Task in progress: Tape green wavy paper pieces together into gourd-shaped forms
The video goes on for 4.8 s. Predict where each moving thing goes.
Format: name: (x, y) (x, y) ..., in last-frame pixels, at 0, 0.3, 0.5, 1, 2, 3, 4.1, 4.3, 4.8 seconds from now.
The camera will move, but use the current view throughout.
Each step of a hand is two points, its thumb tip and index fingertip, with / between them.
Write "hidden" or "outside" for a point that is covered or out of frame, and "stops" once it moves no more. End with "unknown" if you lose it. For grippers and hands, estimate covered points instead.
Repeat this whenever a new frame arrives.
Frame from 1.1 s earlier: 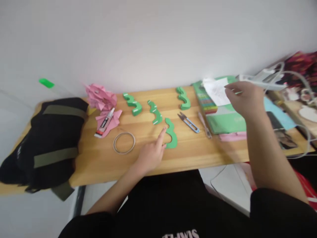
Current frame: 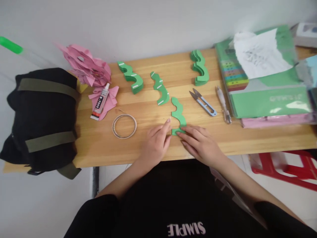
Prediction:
green wavy paper piece: (179, 116) (179, 116) (179, 116) (178, 114) (176, 130) (176, 130) (167, 107) stops
green wavy paper piece with white tape strips: (160, 88) (160, 88) (160, 88) (160, 88) (172, 112) (192, 118) (179, 116) stops
left hand: (170, 136)/(173, 121) (169, 139)/(177, 127) (166, 139)/(172, 122) (155, 124)/(155, 110) (166, 127)/(155, 105) (174, 140)/(166, 117) (173, 135)/(169, 115) (173, 135)/(169, 115) (172, 138)/(163, 116)
right hand: (184, 141)/(178, 134) (185, 141)/(177, 135) (186, 140)/(177, 134) (185, 118)/(180, 119) (174, 120)/(176, 115) (189, 124)/(193, 123) (180, 121)/(182, 119) (180, 121)/(182, 119) (180, 124)/(181, 120)

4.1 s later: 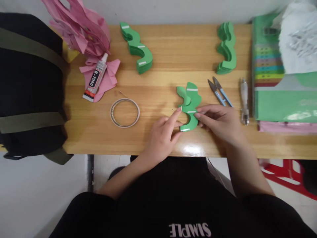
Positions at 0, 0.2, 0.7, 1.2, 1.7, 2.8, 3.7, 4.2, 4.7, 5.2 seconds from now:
green wavy paper piece with white tape strips: (191, 109) (191, 109) (188, 108) (188, 109) (189, 109) (186, 108) (186, 106) stops
left hand: (181, 131)/(183, 107) (181, 130)/(185, 107) (180, 133)/(176, 107) (173, 141)/(183, 120) (180, 133)/(189, 110) (180, 145)/(189, 135) (186, 126)/(191, 120) (184, 127)/(184, 118) stops
right hand: (193, 116)/(195, 114) (192, 115)/(194, 113) (191, 118)/(193, 113) (191, 118)/(192, 114) (191, 118)/(192, 114) (190, 116)/(190, 113) (188, 108)/(189, 107) stops

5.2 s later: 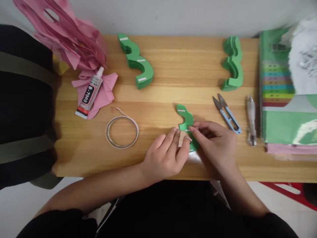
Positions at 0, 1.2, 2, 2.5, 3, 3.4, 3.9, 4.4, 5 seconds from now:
right hand: (191, 128)/(191, 126) (190, 128)/(190, 126) (190, 126)/(191, 120) (180, 113)/(183, 115) (181, 109)/(184, 112) (185, 112)/(188, 115) (183, 108)/(184, 112) stops

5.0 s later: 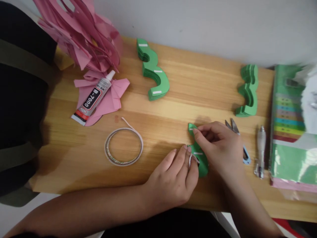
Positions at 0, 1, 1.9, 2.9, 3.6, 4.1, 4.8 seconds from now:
green wavy paper piece with white tape strips: (198, 149) (198, 149) (202, 153) (196, 157) (196, 160) (213, 174) (214, 164)
left hand: (193, 172)/(194, 159) (192, 170)/(193, 159) (191, 168)/(195, 154) (187, 143)/(199, 124) (187, 146)/(199, 125) (166, 142)/(179, 114) (161, 173)/(169, 161)
right hand: (194, 130)/(196, 133) (194, 130)/(195, 135) (205, 130)/(205, 126) (187, 162)/(189, 132) (187, 193)/(195, 150) (176, 208)/(187, 172) (190, 192)/(199, 155)

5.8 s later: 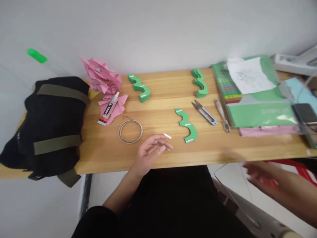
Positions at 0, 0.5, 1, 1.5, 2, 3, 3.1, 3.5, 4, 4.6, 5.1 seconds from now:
green wavy paper piece: hidden hidden (175, 129) (170, 127) (166, 135) (172, 129) stops
green wavy paper piece with white tape strips: (186, 124) (191, 126) (191, 132) (189, 134) (188, 140) (181, 127) stops
left hand: (165, 147)/(168, 140) (185, 147)/(188, 131) (177, 133)/(165, 119) (166, 137)/(156, 122) (170, 143)/(161, 129) (166, 135)/(180, 108) (166, 136)/(181, 110) (169, 134)/(179, 107) (168, 135)/(180, 109) stops
right hand: (245, 176)/(246, 173) (201, 140)/(193, 133) (198, 140)/(194, 134) (197, 135)/(183, 127) (190, 145)/(184, 136) (182, 126)/(179, 123) (182, 127)/(181, 123) (183, 127)/(183, 126) (184, 127)/(185, 126) (186, 125)/(183, 127) (185, 125)/(182, 124)

